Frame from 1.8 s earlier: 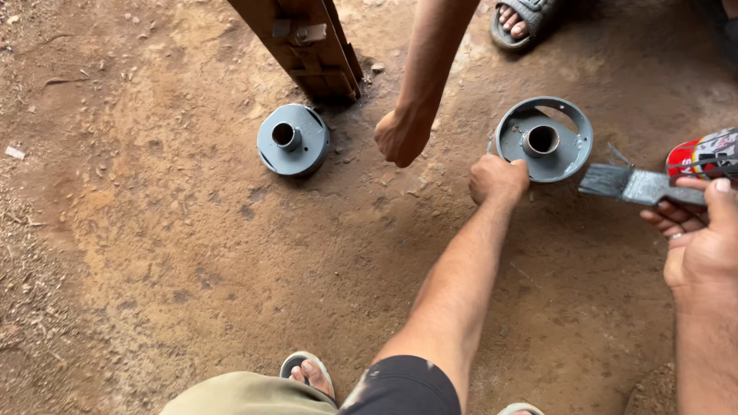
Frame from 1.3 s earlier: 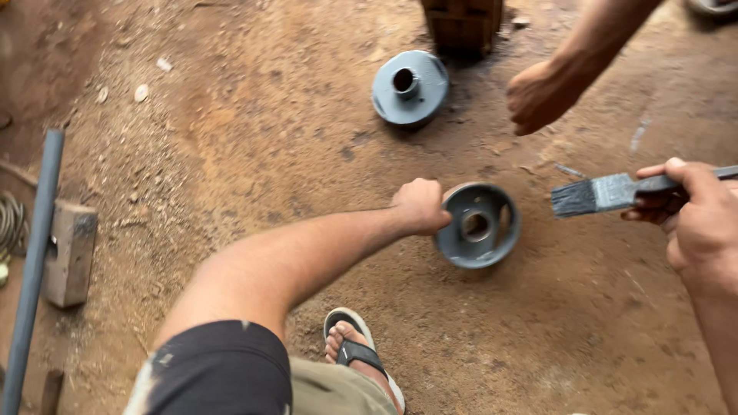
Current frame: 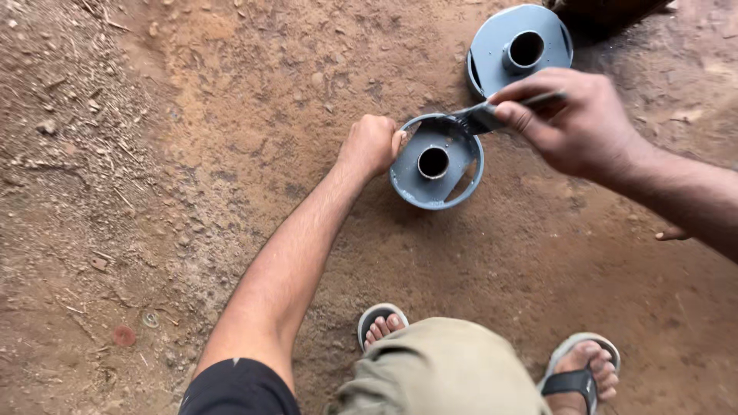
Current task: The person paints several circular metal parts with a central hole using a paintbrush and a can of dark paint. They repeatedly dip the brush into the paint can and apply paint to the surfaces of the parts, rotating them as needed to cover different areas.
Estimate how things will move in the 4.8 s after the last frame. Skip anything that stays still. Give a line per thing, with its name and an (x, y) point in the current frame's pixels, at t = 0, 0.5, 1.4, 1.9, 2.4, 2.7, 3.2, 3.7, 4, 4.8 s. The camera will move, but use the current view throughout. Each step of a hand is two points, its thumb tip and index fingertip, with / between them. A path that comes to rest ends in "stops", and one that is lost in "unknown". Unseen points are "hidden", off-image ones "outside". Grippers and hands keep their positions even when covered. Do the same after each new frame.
small grey round metal part with central tube: (436, 163) (442, 156) (487, 229) (487, 229) (487, 229) (446, 212) (450, 201) (446, 200) (449, 200) (443, 213)
flat paintbrush with black handle: (496, 112) (465, 118) (514, 158) (483, 213) (467, 187) (459, 171) (469, 174) (452, 221) (453, 234) (459, 233)
left hand: (401, 135)/(390, 139) (384, 159)/(373, 172) unknown
right hand: (499, 113)/(496, 101) (466, 126)/(468, 119) (514, 166)/(511, 159) (488, 222)/(483, 213) (477, 204)/(467, 192) (458, 178)/(466, 171) (468, 181)/(475, 179) (465, 238)/(459, 225) (474, 270)/(460, 251) (466, 276)/(459, 251)

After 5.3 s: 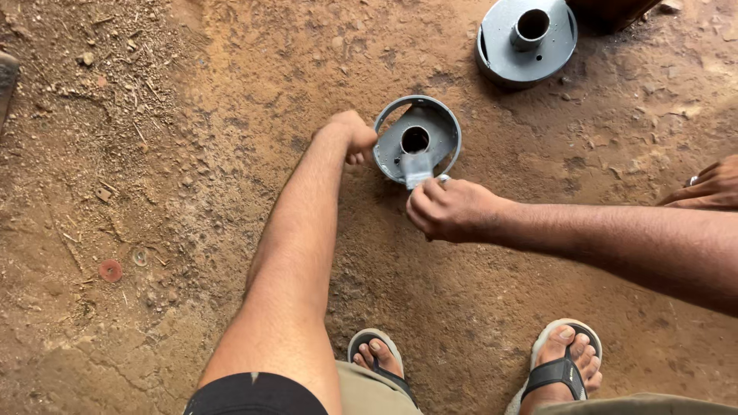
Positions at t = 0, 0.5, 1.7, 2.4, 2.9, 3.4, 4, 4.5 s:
small grey round metal part with central tube: (416, 141) (422, 144) (418, 158) (417, 166) (417, 167) (414, 167) (413, 165) (408, 169)
flat paintbrush with black handle: (420, 182) (425, 171) (438, 192) (423, 195) (408, 204) (398, 201) (428, 188) (433, 173)
right hand: (431, 212)/(422, 195) (425, 203)/(421, 188) (428, 223)/(430, 210) (416, 226)/(420, 214) (407, 230)/(402, 218) (403, 230)/(400, 218) (430, 204)/(430, 194) (437, 182)/(439, 175)

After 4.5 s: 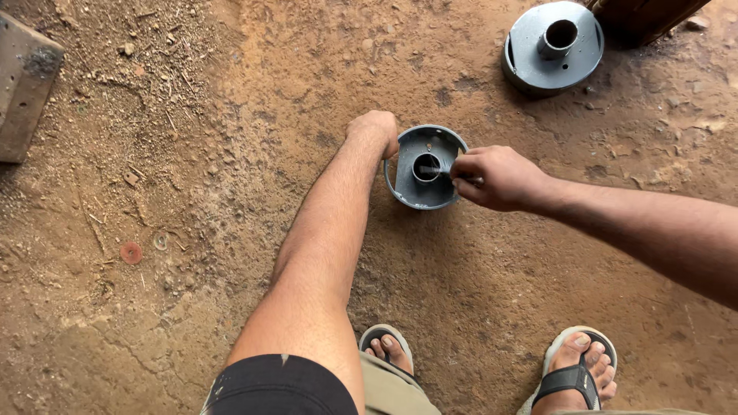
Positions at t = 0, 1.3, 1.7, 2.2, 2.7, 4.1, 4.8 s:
small grey round metal part with central tube: (427, 168) (430, 161) (429, 161) (424, 164) (422, 164) (442, 168) (447, 173)
flat paintbrush with black handle: (451, 174) (430, 178) (430, 182) (441, 176) (447, 176) (452, 138) (473, 147)
left hand: (381, 150)/(383, 140) (386, 134)/(382, 128) (374, 138)/(376, 132) (375, 139)/(377, 134) (377, 141)/(377, 133) (392, 175)/(389, 182) (406, 176)/(394, 186)
right hand: (454, 182)/(457, 176) (425, 188)/(422, 183) (430, 189)/(428, 184) (441, 181)/(443, 179) (448, 184)/(447, 180) (454, 152)/(459, 148) (470, 148)/(465, 141)

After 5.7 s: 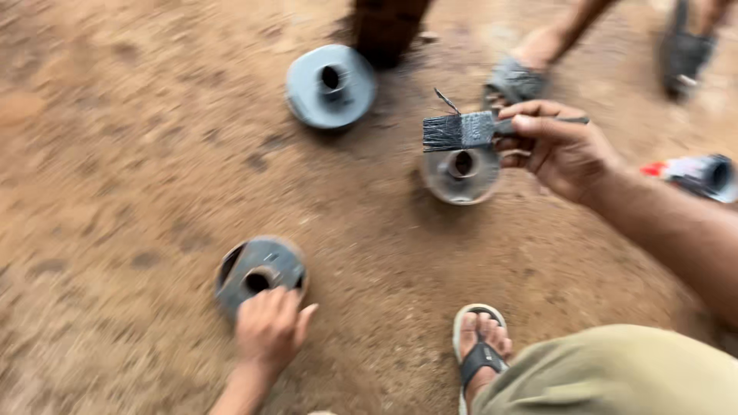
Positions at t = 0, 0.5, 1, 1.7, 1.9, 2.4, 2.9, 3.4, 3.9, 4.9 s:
flat paintbrush with black handle: (490, 128) outside outside (583, 185) (515, 173) (338, 144) (317, 151) (373, 111) (391, 108) (269, 225)
open red paint can: (695, 176) (695, 176) (695, 176) (532, 170) (481, 168) (339, 162) (328, 159) (323, 148) stops
right hand: (522, 122)/(509, 116) outside outside (470, 154)/(477, 146) (421, 163)/(425, 154) (328, 151)/(324, 129) (315, 163)/(312, 153) (373, 98)/(379, 95) (403, 101)/(407, 99) (272, 217)/(273, 210)

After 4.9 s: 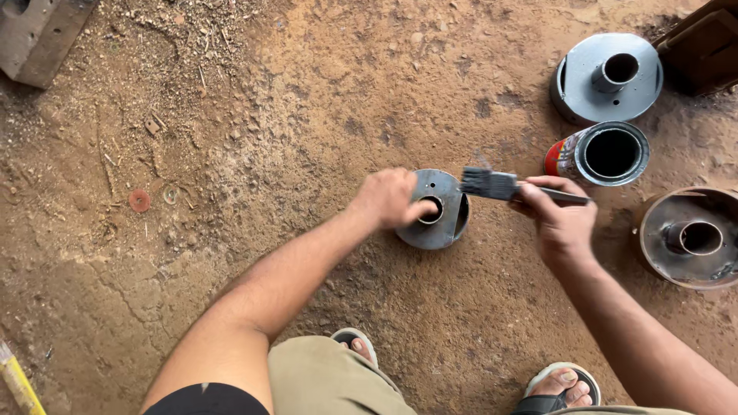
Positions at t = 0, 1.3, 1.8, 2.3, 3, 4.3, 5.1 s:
small grey round metal part with central tube: (431, 210) (403, 204) stops
flat paintbrush with black handle: (517, 189) (426, 247) (426, 244) (430, 246) (422, 252) (424, 175) (435, 176)
left hand: (432, 208)/(403, 191) (360, 167)/(343, 163) (357, 173)/(345, 161) (347, 179)/(333, 170) (350, 176)/(336, 167) (352, 135)/(347, 137) (352, 129)/(346, 133)
right hand: (529, 186)/(532, 180) (442, 269)/(423, 259) (448, 267)/(429, 259) (444, 268)/(426, 257) (435, 265)/(431, 255) (421, 178)/(418, 171) (430, 174)/(430, 167)

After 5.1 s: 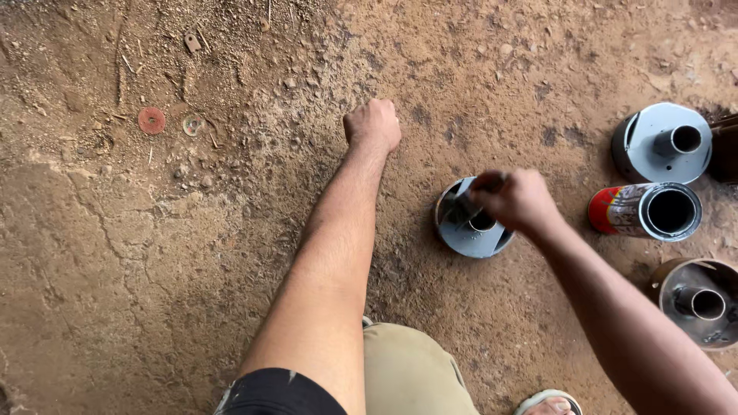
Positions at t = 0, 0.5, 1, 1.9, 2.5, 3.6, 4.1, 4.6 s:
flat paintbrush with black handle: (474, 198) (438, 234) (440, 223) (455, 182) (444, 206) (442, 244) (577, 215) (503, 277)
left hand: (384, 126)/(375, 128) (387, 127)/(379, 129) (392, 126)/(377, 126) (379, 113)/(368, 115) (382, 121)/(371, 125) (393, 124)/(378, 122) (393, 122)/(375, 123) (438, 127)/(423, 124)
right hand: (470, 195)/(469, 188) (422, 254)/(426, 237) (425, 265)/(425, 237) (454, 179)/(453, 173) (444, 225)/(438, 217) (427, 289)/(431, 261) (580, 217)/(581, 212) (510, 283)/(514, 282)

